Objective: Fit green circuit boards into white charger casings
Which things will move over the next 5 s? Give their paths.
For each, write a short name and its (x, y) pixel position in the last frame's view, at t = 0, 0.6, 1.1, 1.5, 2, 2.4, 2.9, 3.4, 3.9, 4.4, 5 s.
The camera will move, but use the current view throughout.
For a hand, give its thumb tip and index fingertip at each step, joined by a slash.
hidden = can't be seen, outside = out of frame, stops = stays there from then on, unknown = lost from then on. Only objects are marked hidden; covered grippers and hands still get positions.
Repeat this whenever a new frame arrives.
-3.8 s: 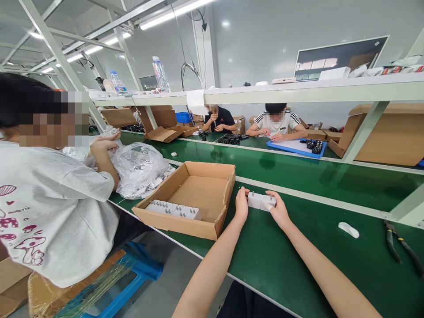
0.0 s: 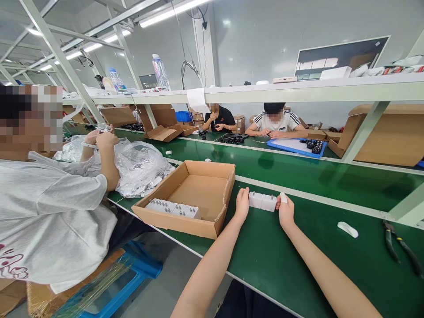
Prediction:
white charger casing: (270, 203) (269, 203) (269, 203) (269, 203) (269, 203) (269, 203) (268, 203) (262, 200) (254, 194) (259, 196) (264, 198)
white charger casing: (256, 201) (255, 200) (256, 200) (255, 200) (255, 200) (255, 200) (255, 200) (250, 196) (243, 189) stops
green circuit board with white pad: (208, 160) (208, 160) (208, 160) (208, 160) (208, 160) (208, 160) (208, 160) (208, 160) (208, 160) (250, 165) (260, 177)
left hand: (248, 187)/(248, 197) (249, 187)/(249, 197) (249, 187)/(249, 197) (249, 187)/(248, 198) (249, 187)/(247, 198) (249, 187)/(247, 198) (249, 187)/(248, 198) (244, 186)/(246, 194) (257, 197)/(254, 189) (261, 200)/(260, 193) (266, 196)/(260, 189)
right hand: (282, 192)/(279, 203) (279, 192)/(279, 205) (278, 193)/(280, 205) (278, 193)/(279, 205) (278, 193)/(279, 204) (278, 193)/(279, 204) (277, 193)/(278, 205) (268, 196)/(270, 205) (270, 192)/(269, 191) (263, 177)/(269, 172) (286, 186)/(283, 183)

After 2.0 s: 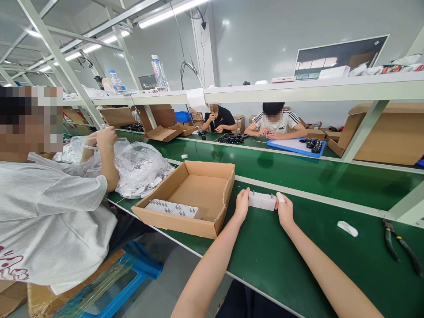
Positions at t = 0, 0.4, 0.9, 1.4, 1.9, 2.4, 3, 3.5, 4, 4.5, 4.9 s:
white charger casing: (268, 202) (268, 202) (268, 202) (262, 200) (254, 194) (258, 195) (264, 197) (263, 198) (261, 198) (263, 205) (264, 205)
white charger casing: (255, 200) (255, 200) (255, 200) (250, 195) (243, 189) stops
green circuit board with white pad: (196, 158) (196, 158) (196, 158) (196, 158) (196, 158) (254, 168) (266, 178) (283, 194) (260, 193) (264, 202) (263, 202)
left hand: (249, 187)/(247, 198) (249, 187)/(247, 198) (249, 187)/(247, 198) (243, 186)/(245, 193) (257, 196)/(254, 189) (261, 199)/(260, 193) (266, 196)/(260, 189) (255, 189)/(267, 197) (253, 185)/(261, 197) (257, 187)/(264, 200) (258, 187)/(264, 200)
right hand: (277, 192)/(279, 204) (277, 193)/(279, 204) (276, 193)/(278, 204) (268, 195)/(270, 204) (270, 191)/(269, 191) (263, 177)/(269, 171) (286, 186)/(283, 182) (294, 200)/(289, 188) (284, 201)/(290, 191) (275, 217)/(275, 205) (275, 217)/(274, 205)

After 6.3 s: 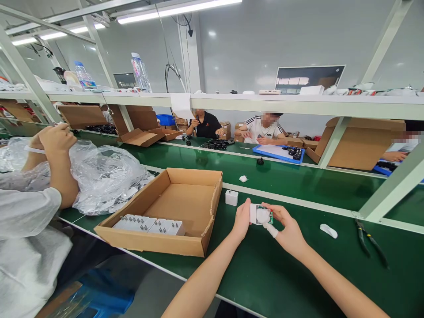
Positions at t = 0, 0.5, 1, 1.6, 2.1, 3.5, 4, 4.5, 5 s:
white charger casing: (254, 214) (255, 214) (256, 216) (262, 219) (256, 215) (263, 223) (268, 221) (269, 218) (262, 210)
green circuit board with white pad: (264, 216) (264, 216) (263, 216) (271, 216) (262, 217) (264, 218) (268, 222) (272, 222) (264, 212)
left hand: (250, 197)/(253, 212) (250, 197)/(252, 212) (251, 198)/(252, 214) (254, 204)/(254, 218) (250, 200)/(258, 211) (269, 221)/(266, 210) (266, 215)/(264, 210) (271, 222)/(265, 208) (262, 210)/(254, 203)
right hand: (266, 223)/(264, 208) (265, 223)/(264, 207) (268, 219)/(264, 207) (269, 218)/(265, 209) (270, 219)/(259, 210) (264, 226)/(262, 213) (271, 219)/(269, 211) (269, 223)/(267, 209) (297, 197)/(295, 195)

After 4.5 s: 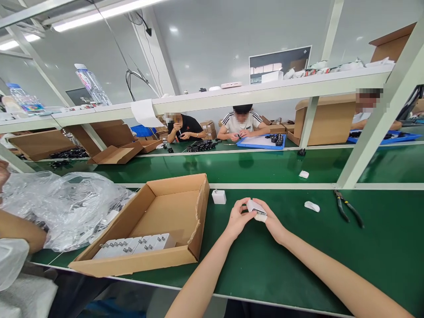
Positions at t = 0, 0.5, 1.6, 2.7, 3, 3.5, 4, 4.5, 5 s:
white charger casing: (256, 208) (251, 200) (247, 198) (287, 201) (303, 202) stops
white charger casing: (219, 197) (219, 197) (219, 197) (219, 197) (219, 197) (219, 197) (223, 194) (231, 244) (226, 269)
green circuit board with white pad: (258, 212) (251, 204) hidden hidden hidden hidden hidden hidden hidden
green circuit board with white pad: (303, 174) (303, 174) (268, 189) (264, 183) (256, 209) (258, 215) (265, 218) (250, 232) (208, 260)
left hand: (257, 212)/(251, 200) (248, 203)/(241, 197) (252, 204)/(245, 198) (249, 206)/(248, 204) (251, 210)/(253, 210) (184, 210)/(187, 212) (232, 198)/(230, 192) (238, 250)/(230, 237) (233, 272)/(224, 264)
right hand: (254, 214)/(253, 201) (280, 183)/(280, 180) (272, 190)/(266, 187) (270, 183)/(272, 178) (262, 199)/(262, 193) (259, 210)/(256, 203) (265, 208)/(259, 203) (253, 216)/(246, 211) (246, 238)/(238, 219)

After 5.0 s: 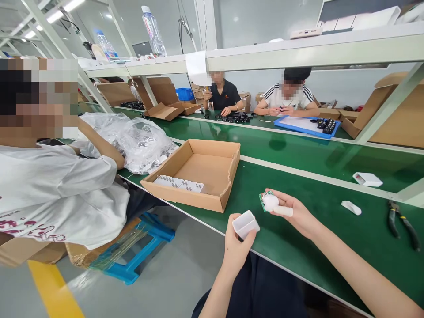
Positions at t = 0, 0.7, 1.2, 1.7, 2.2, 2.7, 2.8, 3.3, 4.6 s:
white charger casing: (246, 225) (255, 254) (266, 279) (269, 271) (269, 273) (269, 268) (268, 266) (267, 261) (275, 269)
green circuit board with white pad: (269, 202) (274, 250) (312, 254) (296, 292) (289, 287) (287, 275) (285, 273) (283, 266) (278, 268)
left hand: (254, 229)/(246, 221) (257, 256)/(265, 242) (273, 298)/(264, 269) (272, 274)/(270, 246) (275, 276)/(272, 250) (273, 274)/(271, 246) (272, 271)/(270, 245) (271, 269)/(268, 243) (279, 273)/(275, 249)
right hand: (273, 208)/(266, 191) (280, 256)/(267, 232) (317, 267)/(308, 237) (296, 317)/(307, 277) (292, 310)/(301, 272) (287, 292)/(298, 261) (286, 289)/(297, 258) (281, 280)/(292, 253) (276, 276)/(263, 246)

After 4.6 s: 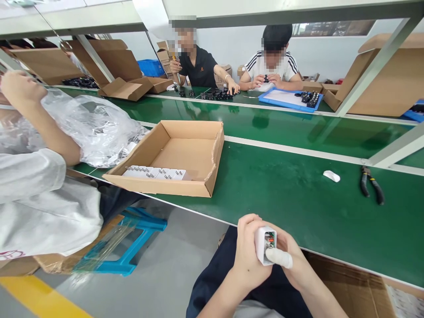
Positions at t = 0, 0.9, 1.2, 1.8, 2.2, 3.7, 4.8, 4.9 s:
white charger casing: (266, 246) (260, 250) (240, 239) (297, 128) (319, 127) (365, 147) stops
green circuit board with white pad: (269, 244) (262, 247) (245, 232) hidden hidden hidden hidden hidden
left hand: (269, 247)/(265, 227) (262, 247)/(269, 240) (245, 232)/(252, 225) (259, 224)/(260, 211) (251, 228)/(260, 219) (254, 234)/(259, 220) (250, 264)/(243, 263) (253, 264)/(244, 263)
right hand: (268, 253)/(253, 225) (253, 258)/(251, 224) (247, 249)/(242, 222) (291, 137)/(299, 135) (293, 142)/(292, 143) (286, 152)/(282, 151) stops

